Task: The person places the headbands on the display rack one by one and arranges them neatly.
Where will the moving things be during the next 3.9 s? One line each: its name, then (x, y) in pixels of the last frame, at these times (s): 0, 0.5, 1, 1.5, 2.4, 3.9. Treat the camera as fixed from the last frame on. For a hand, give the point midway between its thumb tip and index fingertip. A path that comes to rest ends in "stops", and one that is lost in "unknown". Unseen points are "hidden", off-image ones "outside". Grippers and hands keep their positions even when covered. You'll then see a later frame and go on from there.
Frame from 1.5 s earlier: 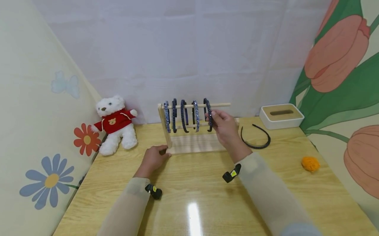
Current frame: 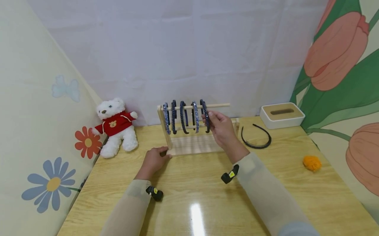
black toothed headband: (257, 138) (257, 138) (257, 138) (256, 138) (265, 138) (235, 110)
right hand: (195, 113) (217, 124) (248, 140) (249, 144) (252, 140) (226, 103)

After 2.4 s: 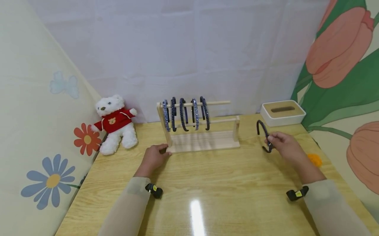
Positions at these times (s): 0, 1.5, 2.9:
black toothed headband: (265, 136) (236, 108) (219, 112)
right hand: (252, 138) (226, 100) (208, 105)

